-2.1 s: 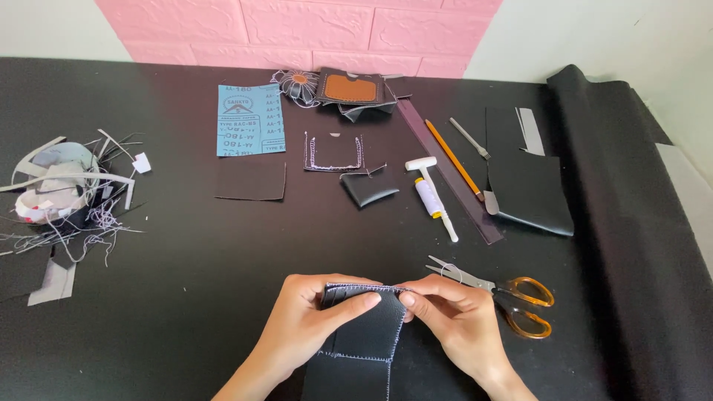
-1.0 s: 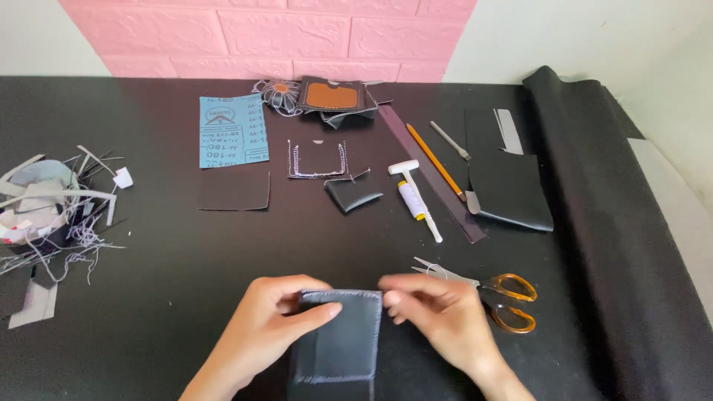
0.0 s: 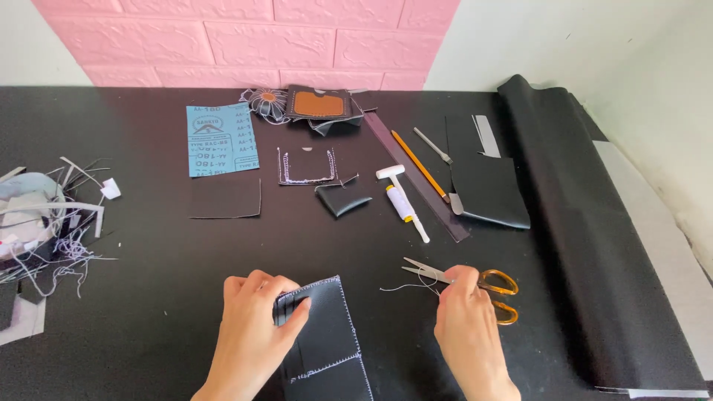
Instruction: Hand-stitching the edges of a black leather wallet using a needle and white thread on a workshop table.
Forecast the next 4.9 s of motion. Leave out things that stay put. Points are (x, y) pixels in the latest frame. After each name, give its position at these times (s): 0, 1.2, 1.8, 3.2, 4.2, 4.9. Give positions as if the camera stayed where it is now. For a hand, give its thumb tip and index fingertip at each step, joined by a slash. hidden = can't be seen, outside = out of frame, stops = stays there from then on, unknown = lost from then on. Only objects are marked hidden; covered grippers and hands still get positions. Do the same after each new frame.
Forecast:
black leather wallet with white stitching: (323, 343) (312, 394) stops
needle with white thread: (428, 283) (322, 301) (257, 306) (198, 345) (187, 336) (251, 329)
left hand: (305, 303)/(300, 300) (310, 261)/(311, 257) (138, 212)/(132, 228) (144, 220)/(159, 222) (150, 198)/(160, 200) (152, 209)/(161, 217)
right hand: (451, 298)/(450, 285) (359, 325)/(345, 294) (386, 322)/(395, 335) (303, 363)/(293, 348) (276, 366)/(268, 359) (324, 372)/(368, 375)

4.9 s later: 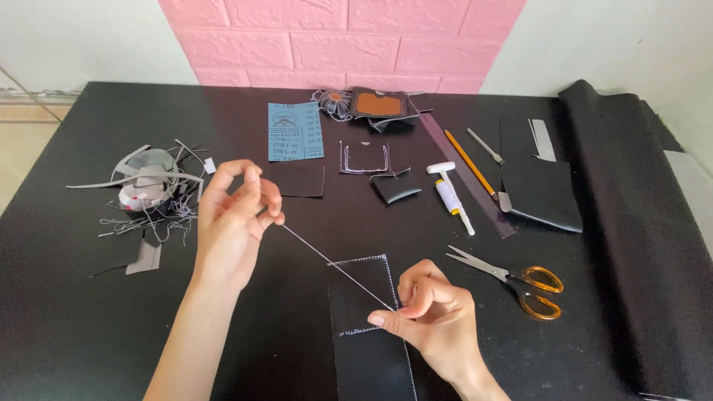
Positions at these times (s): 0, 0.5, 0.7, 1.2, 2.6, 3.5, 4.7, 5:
black leather wallet with white stitching: (367, 331) (367, 331) (367, 331) (367, 331) (370, 329) (375, 297) (378, 302) (377, 304)
needle with white thread: (328, 260) (331, 263) (364, 276) (424, 293) hidden (412, 277) (420, 272) (420, 274)
left hand: (256, 173)/(261, 180) (243, 185)/(240, 193) (317, 232)/(314, 231) (424, 286)/(427, 274) (346, 293)/(329, 268) (382, 248)/(398, 237) (368, 242)/(395, 239) (362, 236)/(396, 240)
right hand: (373, 320)/(411, 326) (415, 309)/(448, 315) (441, 322)/(439, 306) (442, 289)/(442, 289) unknown

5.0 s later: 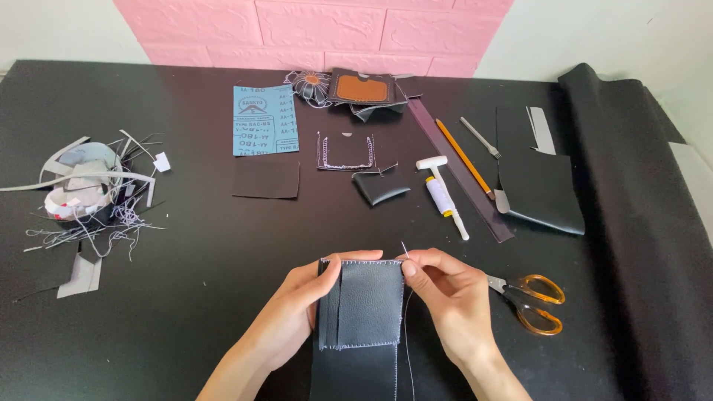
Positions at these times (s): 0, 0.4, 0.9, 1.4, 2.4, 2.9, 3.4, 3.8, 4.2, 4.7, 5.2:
black leather wallet with white stitching: (359, 331) (355, 330) (353, 333) (350, 332) (357, 335) (354, 333) (352, 332) (347, 336) (344, 334) stops
needle with white thread: (409, 294) (408, 294) (405, 296) (409, 299) (409, 298) (412, 303) (407, 295) (399, 296) (412, 288) (406, 308) (408, 315)
left hand: (339, 256)/(381, 256) (341, 257)/(376, 249) (350, 267)/(377, 257) (351, 277)/(376, 266) (353, 278)/(380, 270) (351, 285)/(381, 275) (353, 277)/(379, 271) (366, 289)/(364, 252) (360, 279)/(360, 292) (351, 284)/(358, 286) (356, 290)/(358, 291)
right hand: (406, 266)/(400, 261) (405, 264)/(397, 260) (403, 266)/(394, 261) (406, 274)/(403, 263) (410, 276)/(402, 268) (410, 281)/(404, 270) (403, 267)/(397, 266) (395, 269)/(390, 271) (410, 262)/(408, 250) (399, 285)/(396, 274) (399, 290)/(396, 274)

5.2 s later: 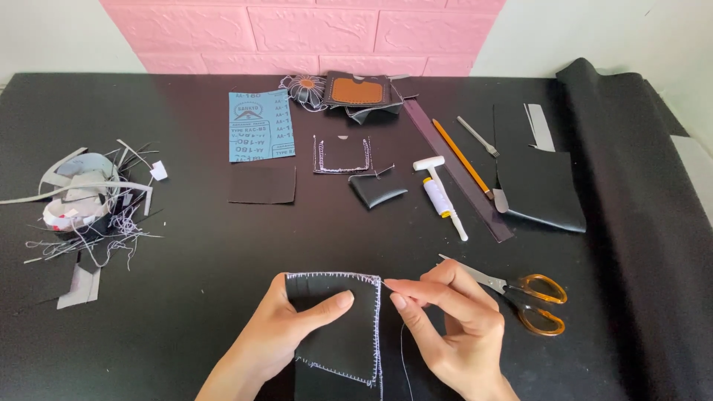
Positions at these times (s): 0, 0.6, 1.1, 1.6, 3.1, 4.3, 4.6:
left hand: (352, 295)/(355, 296) (354, 299)/(369, 287) (353, 304)/(368, 291) (351, 298)/(367, 283) (375, 302)/(380, 299) (374, 301)/(380, 274) (370, 293)/(385, 277)
right hand: (395, 295)/(391, 279) (402, 299)/(387, 279) (401, 298)/(386, 286) (404, 300)/(392, 281) (397, 280)/(392, 279) stops

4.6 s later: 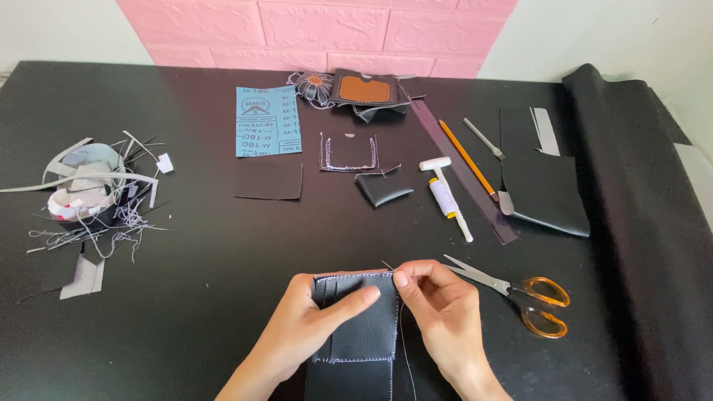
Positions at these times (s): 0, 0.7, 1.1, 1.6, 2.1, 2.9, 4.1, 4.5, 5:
black leather wallet with white stitching: (354, 338) (354, 338) (353, 337) (350, 338) (348, 322) (356, 335) (351, 337) (348, 336) (339, 335)
needle with white thread: (401, 307) (401, 307) (401, 307) (399, 306) (415, 291) (402, 314) (407, 315) (408, 317) (410, 310)
left hand: (376, 291)/(390, 276) (370, 283)/(391, 277) (378, 293)/(388, 282) (369, 286)/(373, 295) (344, 260)/(347, 269) (364, 280)/(371, 255) (363, 284)/(375, 271) (361, 286)/(372, 270) (361, 289)/(372, 278)
right hand: (398, 276)/(394, 278) (398, 276)/(394, 277) (398, 276)/(393, 279) (395, 274)/(387, 278) (425, 257)/(413, 276) (398, 280)/(390, 272) (403, 281)/(396, 274) (403, 283)/(392, 272) (411, 282)/(397, 276)

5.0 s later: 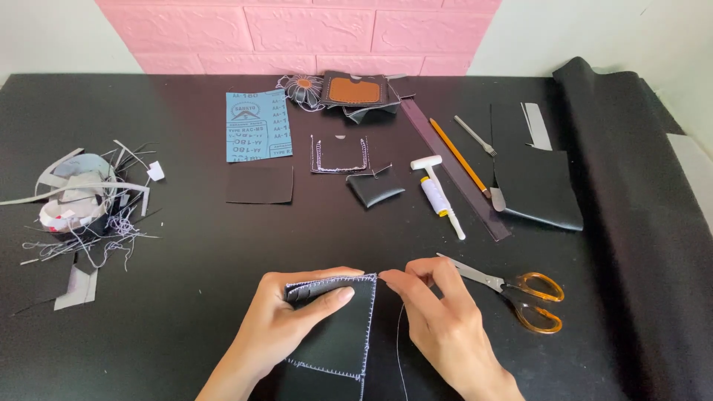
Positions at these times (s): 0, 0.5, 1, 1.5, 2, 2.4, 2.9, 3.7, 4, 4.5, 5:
left hand: (352, 290)/(363, 279) (356, 299)/(370, 290) (358, 307)/(372, 299) (356, 302)/(370, 297) (355, 298)/(367, 290) (356, 297)/(369, 289) (355, 293)/(369, 288) (355, 294)/(367, 287) (355, 292)/(367, 284) stops
right hand: (402, 281)/(388, 276) (418, 279)/(387, 289) (404, 284)/(386, 296) (401, 287)/(384, 290) (401, 286)/(379, 282) (400, 287)/(379, 282) (408, 283)/(385, 280) (406, 285)/(382, 282) (400, 284)/(380, 281) (393, 289)/(381, 279) (395, 289)/(379, 279)

